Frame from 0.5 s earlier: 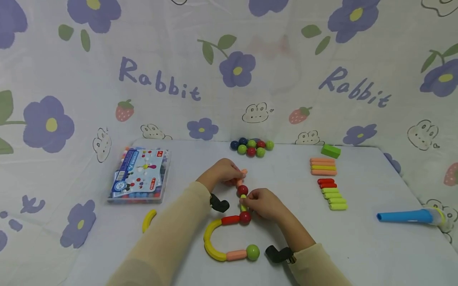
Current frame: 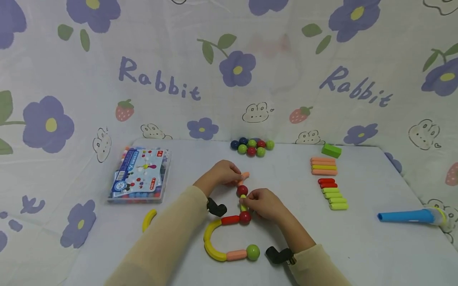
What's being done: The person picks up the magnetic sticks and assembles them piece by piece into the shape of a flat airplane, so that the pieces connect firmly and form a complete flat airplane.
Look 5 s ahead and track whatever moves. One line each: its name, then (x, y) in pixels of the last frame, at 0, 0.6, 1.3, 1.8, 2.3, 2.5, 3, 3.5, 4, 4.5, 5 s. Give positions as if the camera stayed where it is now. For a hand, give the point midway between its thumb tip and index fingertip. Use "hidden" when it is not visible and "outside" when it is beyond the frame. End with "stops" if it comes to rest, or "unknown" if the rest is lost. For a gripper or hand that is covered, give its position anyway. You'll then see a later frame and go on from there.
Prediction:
green magnetic ball: (260, 152) (260, 152) (260, 152) (261, 153) (261, 165) (260, 172) stops
left hand: (245, 175) (244, 185) (252, 187) (251, 187) (251, 187) (251, 187) (252, 187) (252, 188) (254, 180) (264, 170) (263, 173)
right hand: (247, 198) (255, 195) (273, 159) (261, 151) (261, 164) (260, 170) (258, 173) (262, 172) (308, 167) (330, 171) (320, 170)

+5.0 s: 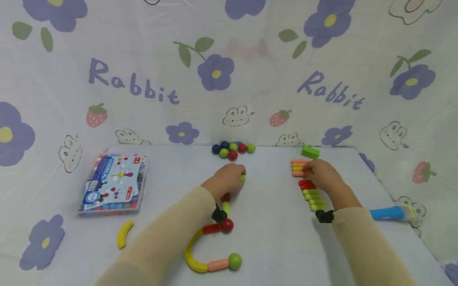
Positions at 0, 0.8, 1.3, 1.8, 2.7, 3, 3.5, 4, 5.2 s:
long pink magnetic stick: (299, 174) (301, 175) (288, 168) (254, 195) (245, 195) (246, 195) (246, 197) (246, 197) (247, 200)
green magnetic ball: (251, 149) (251, 149) (251, 149) (251, 149) (251, 149) (251, 149) (251, 149) (251, 149) (272, 204)
left hand: (246, 176) (244, 176) (244, 176) (244, 176) (242, 174) (235, 177) (229, 215) (229, 216) (250, 194)
right hand: (300, 171) (297, 172) (286, 169) (255, 190) (247, 190) (247, 190) (258, 182) (256, 148) (270, 198)

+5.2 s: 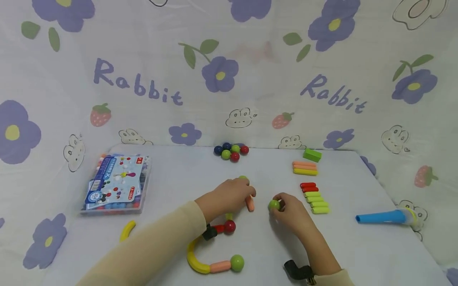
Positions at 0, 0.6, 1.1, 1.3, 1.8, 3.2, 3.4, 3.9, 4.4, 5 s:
green magnetic ball: (274, 206) (260, 218) (253, 215) (253, 215) (253, 215) (253, 221) (253, 221) (253, 221) hidden hidden
short lime magnetic stick: (321, 211) (321, 211) (321, 211) (321, 211) (321, 211) (319, 210) (319, 210) (312, 221) (244, 223) (244, 225)
left hand: (251, 195) (251, 196) (251, 196) (252, 196) (236, 214) (237, 220) stops
right hand: (272, 200) (260, 213) (253, 211) (253, 210) (250, 205) (314, 202) (317, 205) (304, 215) (246, 218) (247, 220)

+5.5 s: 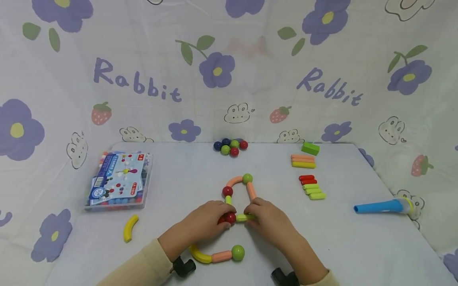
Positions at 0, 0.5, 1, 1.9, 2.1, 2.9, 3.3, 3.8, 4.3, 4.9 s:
curved pink magnetic stick: (234, 180) (234, 180) (234, 180) (234, 180) (234, 180) (235, 179) (230, 170) stops
green magnetic ball: (247, 179) (247, 179) (247, 179) (247, 179) (247, 179) (249, 179) (243, 170) stops
long pink magnetic stick: (252, 193) (252, 193) (255, 195) (254, 196) (254, 196) (253, 194) (246, 183) stops
green magnetic ball: hidden (258, 212) (260, 214) (259, 215) (259, 215) (257, 212) (251, 201) stops
short lime magnetic stick: (243, 218) (245, 217) (245, 217) (245, 217) (245, 217) (243, 214) (238, 203) stops
magnetic stick and ball assembly: (230, 218) (230, 218) (230, 218) (230, 218) (230, 218) (228, 215) (224, 204) stops
left hand: (237, 213) (241, 213) (242, 212) (236, 210) (235, 232) (230, 244) (226, 231) stops
right hand: (248, 213) (256, 208) (257, 209) (255, 211) (255, 211) (251, 208) (247, 198) (246, 196) (247, 189) (272, 179)

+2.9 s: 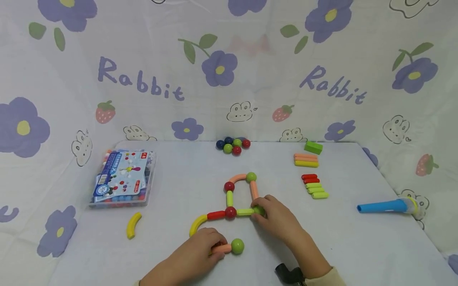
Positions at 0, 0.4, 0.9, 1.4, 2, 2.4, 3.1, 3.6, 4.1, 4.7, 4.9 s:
curved pink magnetic stick: (237, 177) (232, 169) stops
green magnetic ball: (251, 177) (246, 169) stops
long pink magnetic stick: (255, 192) (249, 182) stops
green magnetic ball: (259, 211) (253, 199) stops
short lime magnetic stick: (245, 212) (240, 201) stops
short red magnetic stick: (309, 176) (309, 176) (309, 176) (309, 176) (309, 176) (309, 176) (306, 175) (306, 168) (273, 215) (239, 246) (238, 246)
magnetic stick and ball assembly: (230, 213) (226, 202) stops
left hand: (232, 242) (228, 229) stops
right hand: (253, 207) (249, 197) (248, 195) (249, 187) (275, 178) (301, 171) (305, 174) (302, 170) (272, 210) (241, 235) (239, 234)

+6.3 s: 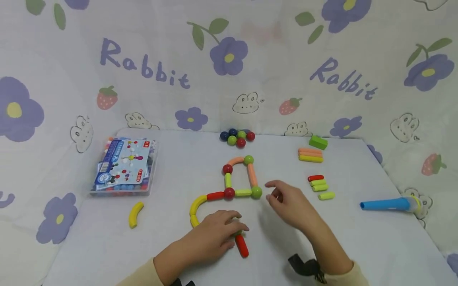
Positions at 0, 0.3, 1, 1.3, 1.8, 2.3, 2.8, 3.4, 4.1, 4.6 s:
red magnetic ball: (250, 137) (250, 137) (252, 139) (258, 148) (279, 211) (253, 259) (251, 260) (246, 264) stops
left hand: (243, 227) (245, 232) (244, 234) (244, 233) (245, 231) (245, 230) (245, 231) (243, 231) (238, 245) (229, 226)
right hand: (264, 188) (266, 152) (253, 139) (259, 148) (274, 209) (252, 251) (250, 254) (250, 256) (271, 218) (247, 217)

